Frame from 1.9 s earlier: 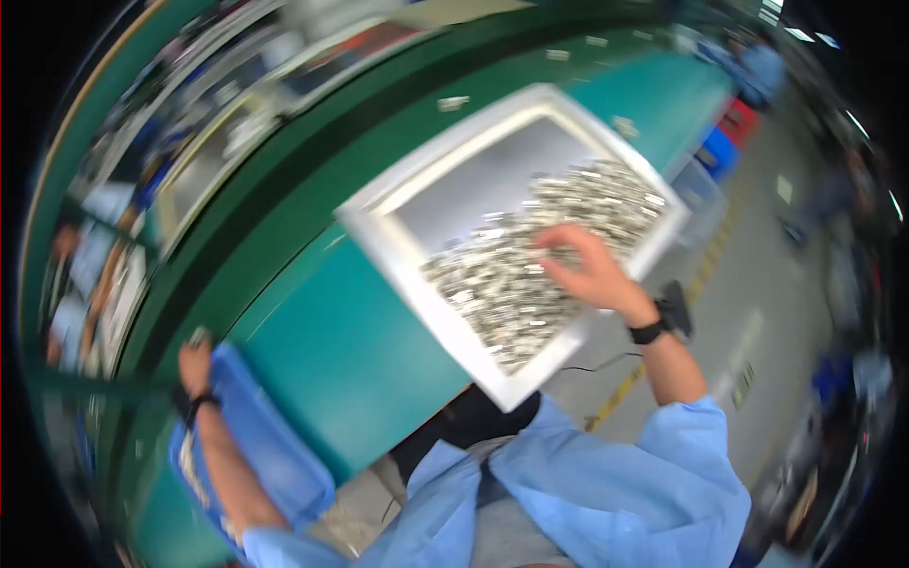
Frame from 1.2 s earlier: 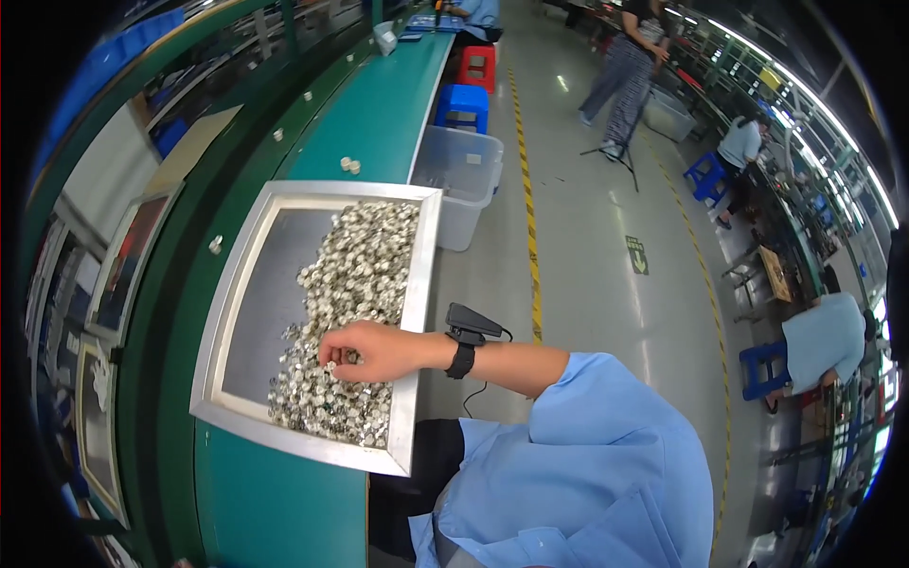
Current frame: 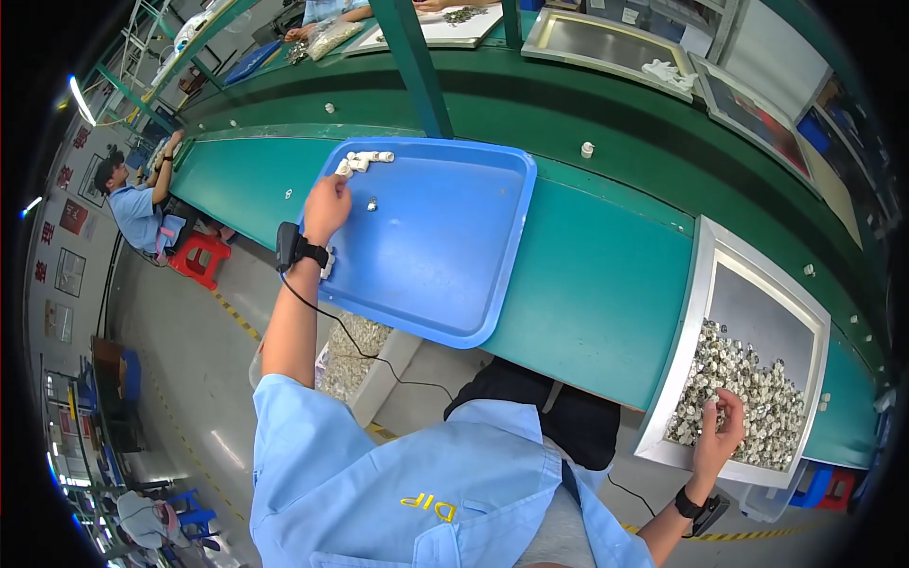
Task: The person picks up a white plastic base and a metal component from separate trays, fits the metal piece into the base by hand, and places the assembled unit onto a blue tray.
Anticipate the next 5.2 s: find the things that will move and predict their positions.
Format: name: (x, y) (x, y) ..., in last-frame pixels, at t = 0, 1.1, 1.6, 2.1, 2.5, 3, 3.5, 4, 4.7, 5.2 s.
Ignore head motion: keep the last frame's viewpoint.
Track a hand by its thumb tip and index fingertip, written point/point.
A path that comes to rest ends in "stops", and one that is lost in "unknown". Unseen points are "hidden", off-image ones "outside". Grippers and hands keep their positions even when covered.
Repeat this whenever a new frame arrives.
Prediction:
white plastic base: (342, 170) (557, 348) (592, 409) (574, 402) (578, 420) (571, 412) (573, 401) (578, 400) (585, 411) (578, 404)
metal and ceramic insert: (719, 402) (694, 425) (618, 416) (599, 409) (602, 422) (595, 414) (605, 409) (602, 411) (597, 416) (590, 402)
left hand: (346, 185)/(345, 181) (551, 355)/(565, 350) (607, 420)/(619, 408) (588, 412)/(589, 410) (591, 427)/(592, 420) (585, 418)/(592, 408) (571, 417)/(584, 384) (575, 418)/(587, 406) (583, 423)/(586, 407) (578, 415)/(575, 398)
right hand: (711, 404)/(718, 392) (687, 432)/(699, 414) (620, 435)/(633, 408) (612, 416)/(621, 411) (609, 428)/(613, 413) (594, 425)/(600, 404) (603, 421)/(608, 403) (602, 426)/(609, 408) (598, 427)/(609, 409) (578, 419)/(600, 395)

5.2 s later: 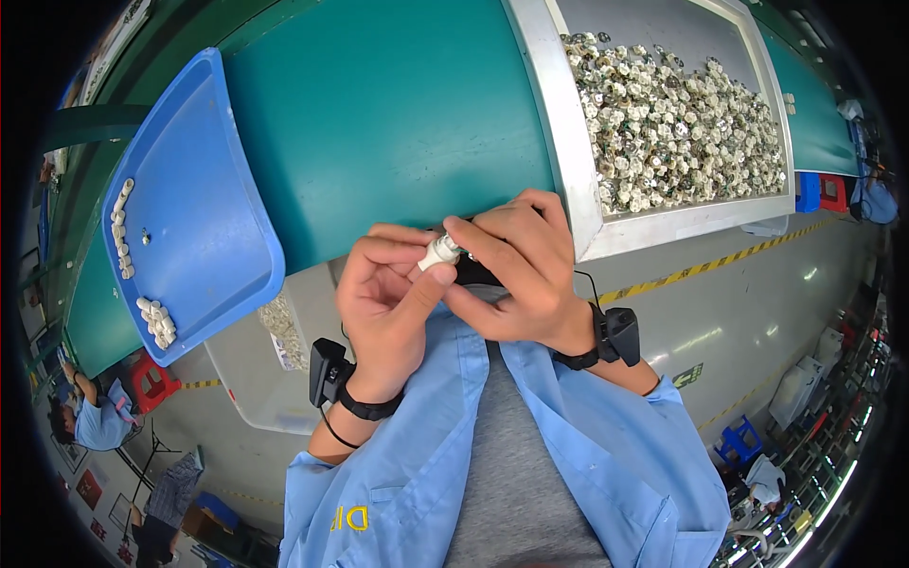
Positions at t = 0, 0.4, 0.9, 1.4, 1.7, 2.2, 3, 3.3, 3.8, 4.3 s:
white plastic base: (433, 260) (462, 297) (460, 294) (463, 291) (452, 276) (446, 255) (450, 247) (450, 249) (444, 244) (439, 249)
metal and ceramic insert: (449, 246) (463, 283) (463, 281) (463, 280) (447, 265) (442, 245) (448, 236) (448, 239) (443, 234) (437, 239)
left hand: (445, 274)/(421, 258) (457, 292)/(473, 297) (469, 297)/(461, 297) (473, 293)/(458, 298) (454, 271)/(466, 276) (449, 257)/(461, 257) (444, 243)/(463, 244) (445, 244)/(464, 245) (445, 245)/(461, 240) (436, 247)/(454, 239)
right hand: (454, 275)/(453, 229) (457, 294)/(458, 263) (454, 292)/(453, 259) (461, 294)/(455, 268) (450, 284)/(440, 253) (455, 266)/(461, 249) (453, 257)/(463, 248) (456, 261)/(463, 251) (454, 256)/(464, 253) (444, 260)/(456, 250)

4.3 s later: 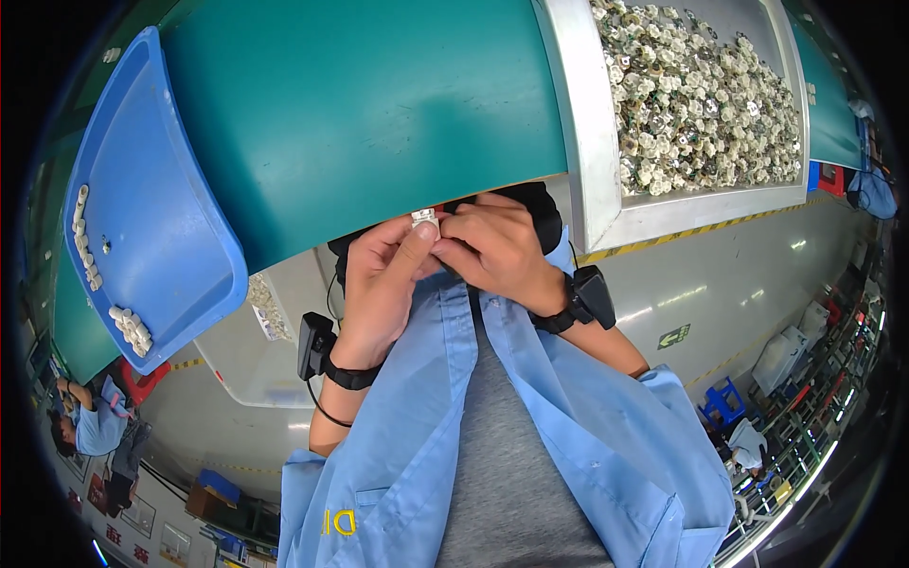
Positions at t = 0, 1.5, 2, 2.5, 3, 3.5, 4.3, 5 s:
white plastic base: (425, 226) (419, 224) (420, 222) (468, 338) hidden hidden hidden hidden
metal and ceramic insert: (423, 216) (418, 216) (417, 214) (490, 335) hidden hidden hidden hidden
metal and ceramic insert: hidden hidden hidden hidden hidden hidden (707, 38) (656, 155)
left hand: (423, 228)/(443, 216) (432, 221)/(442, 221) (430, 229)/(442, 218) (466, 347)/(497, 322) (223, 401)/(295, 300) (112, 296)/(107, 292) (99, 267)/(93, 271) (336, 301)/(356, 298)
right hand: (432, 240)/(446, 230) (433, 237)/(445, 230) (439, 245)/(448, 234) (496, 355)/(488, 333) unknown

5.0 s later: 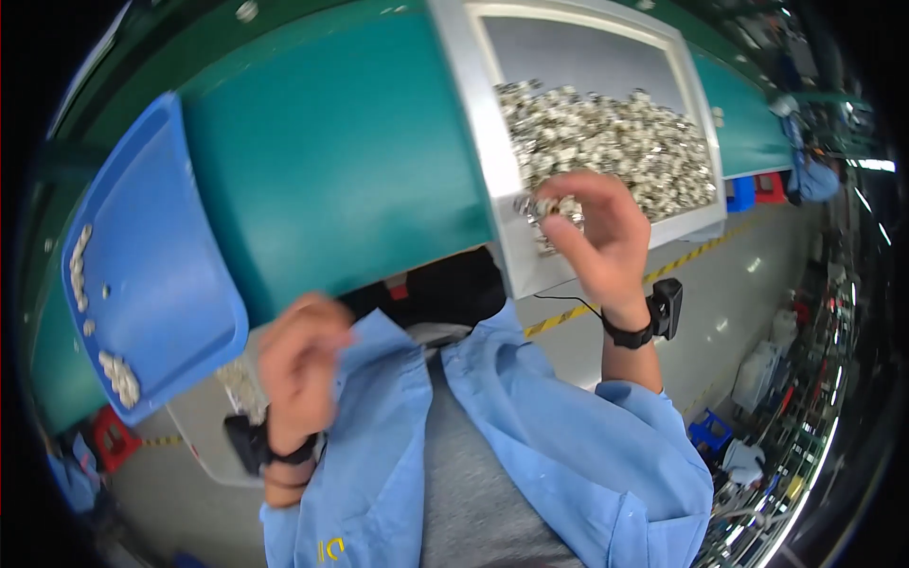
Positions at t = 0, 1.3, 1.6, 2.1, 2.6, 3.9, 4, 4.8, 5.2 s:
white plastic base: hidden (391, 354) (381, 338) (366, 331) (327, 331) (382, 327) (382, 327) (389, 333) (396, 341)
metal and ceramic insert: (547, 210) (420, 358) (434, 314) (435, 297) (402, 291) (404, 318) (404, 319) (409, 324) (400, 321)
left hand: (326, 345)/(341, 341) (415, 377)/(417, 368) (382, 346)/(409, 322) (360, 322)/(385, 332) (337, 323)/(352, 305) (402, 343)/(383, 301) (404, 344)/(384, 302) (410, 345)/(395, 309) (394, 348)/(386, 312)
right hand: (547, 209)/(547, 178) (435, 370)/(421, 356) (443, 326)/(430, 309) (440, 310)/(426, 290) (413, 303)/(402, 293) (414, 326)/(408, 302) (415, 330)/(410, 307) (422, 334)/(416, 314) (412, 329)/(398, 295)

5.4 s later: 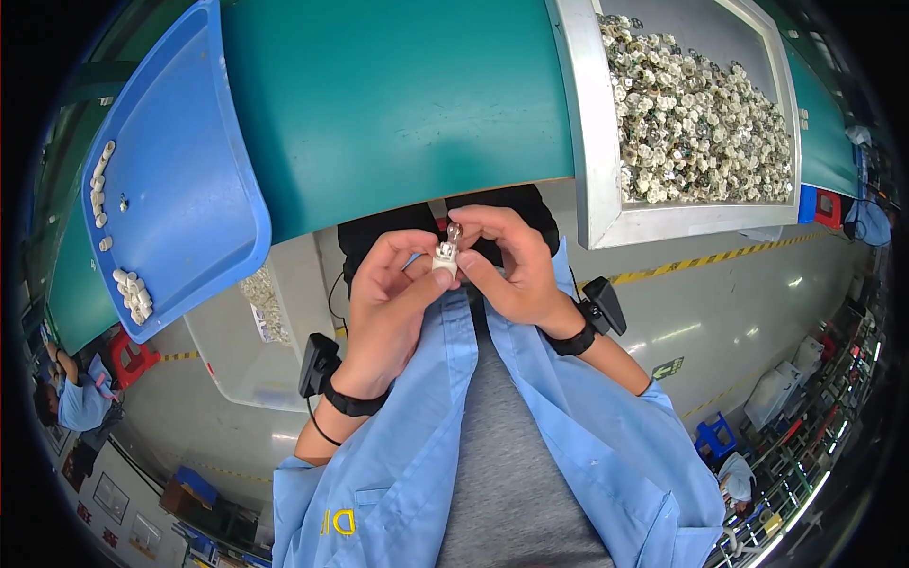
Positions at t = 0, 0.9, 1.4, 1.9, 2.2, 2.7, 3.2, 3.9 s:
white plastic base: (445, 266) (448, 221) (451, 218) (450, 215) (454, 216) (446, 215) (446, 212) (463, 364)
metal and ceramic insert: (449, 244) (448, 206) (449, 204) (449, 204) (447, 205) (444, 205) (444, 203) (464, 350)
left hand: (445, 274)/(435, 237) (443, 218)/(466, 225) (448, 213)/(475, 225) (446, 212)/(473, 220) (443, 213)/(469, 223) (451, 219)/(460, 225) (448, 213)/(460, 221) (446, 364)/(487, 339)
right hand: (460, 268)/(454, 223) (459, 231)/(465, 199) (464, 231)/(472, 213) (463, 229)/(468, 210) (465, 232)/(472, 214) (458, 230)/(461, 217) (453, 232)/(460, 214) (462, 353)/(459, 334)

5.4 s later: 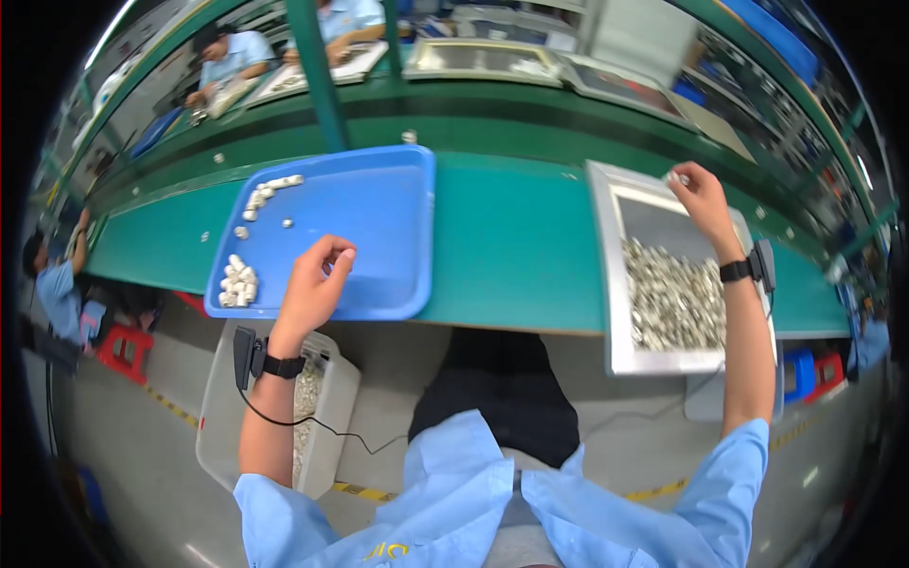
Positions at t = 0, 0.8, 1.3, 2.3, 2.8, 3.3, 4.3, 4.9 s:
white plastic base: (670, 179) (612, 149) (641, 163) (641, 163) hidden hidden hidden hidden
metal and ceramic insert: (676, 176) (617, 143) (645, 159) (645, 159) hidden hidden hidden hidden
white plastic base: (295, 179) (298, 182) (292, 161) (575, 372) (569, 360) (570, 369) (570, 373) (567, 378)
metal and ceramic insert: hidden hidden (684, 262) (666, 304) (599, 365) (597, 370) (593, 371) (589, 376)
left hand: (348, 256)/(350, 252) (289, 190)/(293, 178) (290, 166)/(287, 158) (588, 381)/(591, 379) (594, 377)/(602, 348) (588, 377)/(599, 355) (582, 381)/(594, 362) (573, 386)/(586, 363)
right hand: (675, 183)/(677, 177) (621, 150)/(627, 139) (690, 267)/(693, 260) (662, 317)/(677, 312) (598, 369)/(611, 364) (603, 374)/(606, 361) (596, 378)/(603, 353) (584, 384)/(595, 361)

